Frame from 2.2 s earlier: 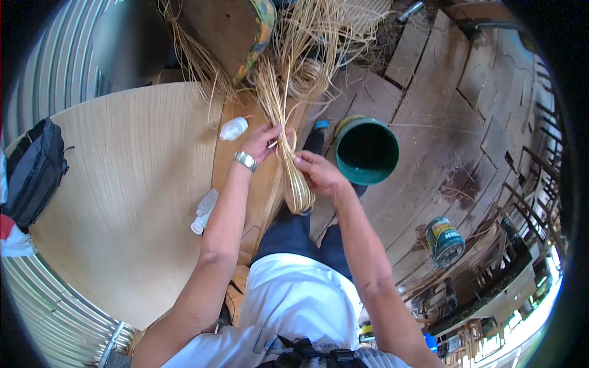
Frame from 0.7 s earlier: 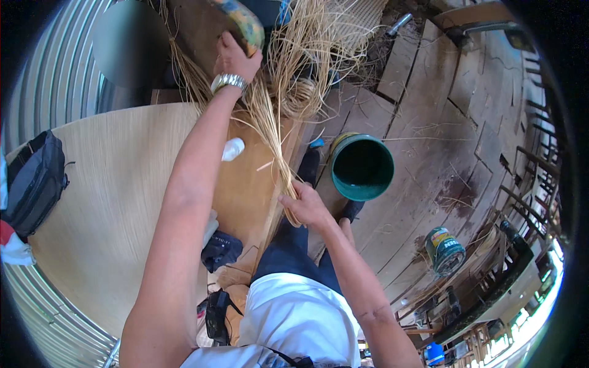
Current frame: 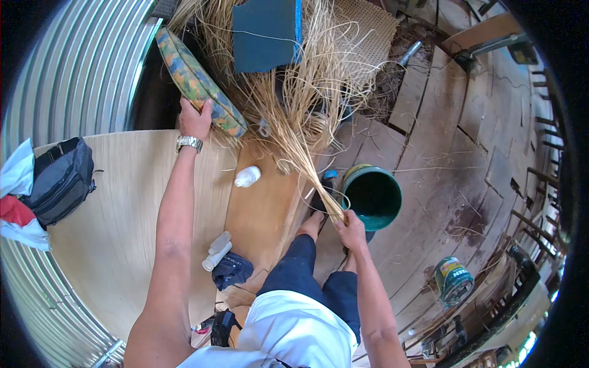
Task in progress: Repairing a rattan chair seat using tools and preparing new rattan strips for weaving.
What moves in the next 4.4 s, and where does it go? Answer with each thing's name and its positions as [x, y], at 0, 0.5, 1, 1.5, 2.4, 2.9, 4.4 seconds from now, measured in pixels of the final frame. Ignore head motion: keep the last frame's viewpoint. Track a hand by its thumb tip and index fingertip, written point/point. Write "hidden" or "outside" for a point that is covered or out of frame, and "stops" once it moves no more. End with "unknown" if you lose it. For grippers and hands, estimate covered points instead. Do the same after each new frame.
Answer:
long tied bundle of rattan strips: [304, 164] [300, 160] [359, 81] [386, 83] [408, 70] [403, 69] [408, 78]
chair seat with colorful patterned cushion: [199, 81] [198, 83] [198, 81] [205, 82] [247, 101] stops
tan folded bundle of rattan strips: hidden hidden [274, 128] [274, 128] [293, 131] [280, 141] [274, 152]
left hand: [213, 100]/[193, 93] [212, 105]/[194, 96] [215, 100]/[196, 94] [228, 96]/[204, 88] [297, 143]/[285, 135] [299, 155]/[295, 152] [274, 180]/[270, 172]
right hand: [335, 221]/[342, 213] [332, 222]/[341, 215] [425, 141]/[425, 137] [455, 151]/[453, 147] [484, 158]/[479, 155] [483, 162]/[477, 154] [478, 168]/[475, 167]

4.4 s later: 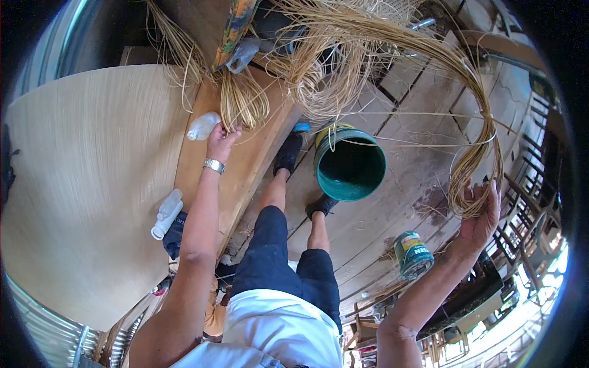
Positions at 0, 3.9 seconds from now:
long tied bundle of rattan strips: [446, 57] [451, 13]
tan folded bundle of rattan strips: [243, 99] [231, 108]
left hand: [238, 133]/[234, 123] [217, 150]/[221, 132]
right hand: [493, 188]/[491, 186] [551, 121]/[540, 113]

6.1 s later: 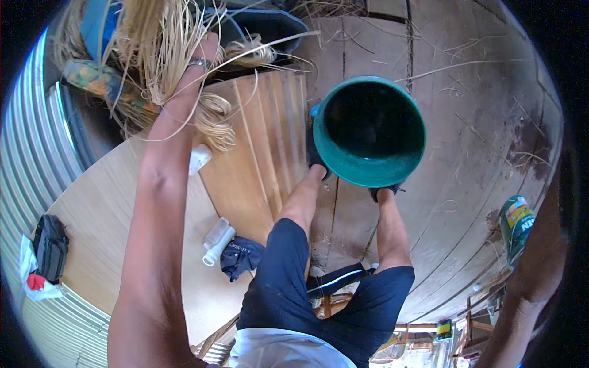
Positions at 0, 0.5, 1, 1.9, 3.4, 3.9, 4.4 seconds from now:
pale looped bundle of rattan strips: [170, 51] [196, 92] [191, 120] [172, 133] [162, 138] [165, 137] [169, 138]
left hand: [230, 55]/[210, 46] [200, 120]/[184, 109] [206, 139]/[188, 129] [233, 137]/[213, 124] [211, 140]/[197, 132] [210, 146]/[213, 142] [211, 144]/[213, 142]

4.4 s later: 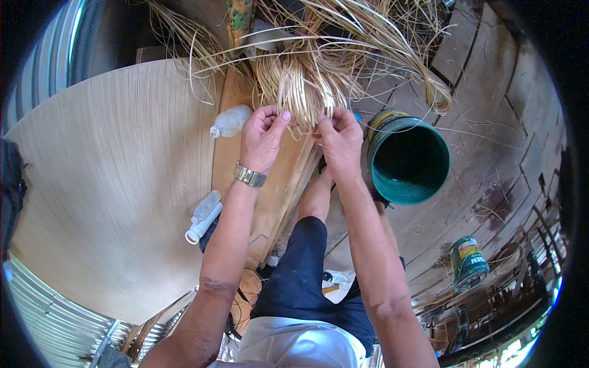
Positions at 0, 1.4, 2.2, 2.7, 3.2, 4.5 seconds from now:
pale looped bundle of rattan strips: [302, 90] [297, 90] [303, 89] [303, 87] [285, 93] [309, 75]
left hand: [287, 113]/[283, 110] [281, 113]/[277, 110] [288, 116]/[283, 108] [296, 119]/[289, 109] [262, 98]/[258, 104] [287, 68]/[292, 68]
right hand: [319, 115]/[321, 113] [314, 118]/[312, 116] [297, 132]/[304, 115] [316, 120]/[313, 115] [298, 162]/[298, 150] [337, 93]/[345, 96]

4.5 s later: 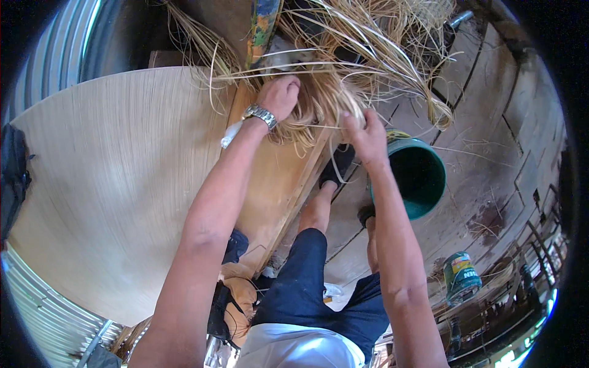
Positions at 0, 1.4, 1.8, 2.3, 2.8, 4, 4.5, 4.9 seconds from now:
pale looped bundle of rattan strips: [318, 94] [277, 132] [304, 141] [301, 137] [270, 143] [257, 147] [260, 149] [263, 147]
tan folded bundle of rattan strips: [293, 131] [293, 131] [293, 131] [293, 131] [293, 131] [306, 106] [312, 103] [325, 101]
left hand: [297, 85]/[300, 85] [284, 72]/[282, 84] [297, 78]/[297, 89] [295, 81]/[293, 99] [286, 84]/[286, 100] [288, 106]/[285, 107] [291, 107]/[286, 109] [295, 108]/[291, 107]
right hand: [343, 114]/[350, 116] [393, 185]/[388, 182] [341, 153]/[335, 131] [311, 202]/[323, 173] [350, 181]/[355, 160] [317, 122]/[314, 106] [319, 122]/[318, 106] [325, 123]/[332, 106]

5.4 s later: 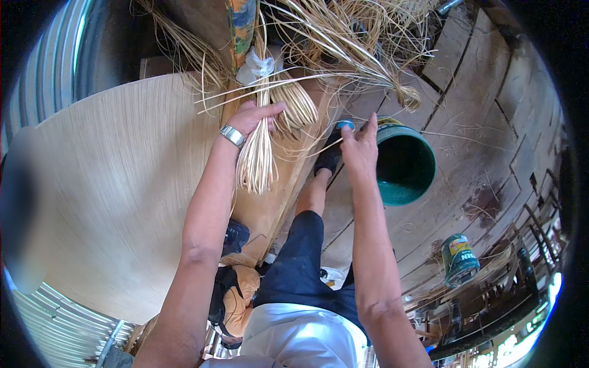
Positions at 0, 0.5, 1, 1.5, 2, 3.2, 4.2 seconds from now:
pale looped bundle of rattan strips: [258, 147] [259, 147] [262, 147] [265, 148] [290, 142] [285, 138] [360, 92]
left hand: [281, 106]/[275, 106] [282, 104]/[279, 101] [282, 104]/[278, 102] [285, 102]/[281, 100] [279, 97]/[285, 96] [275, 167]/[275, 154] [286, 139]/[274, 128]
right hand: [347, 127]/[367, 115] [324, 130]/[324, 128] [313, 135]/[314, 133] [289, 130]/[283, 136] [294, 147]/[298, 129] [310, 146]/[305, 138] [386, 98]/[385, 94]

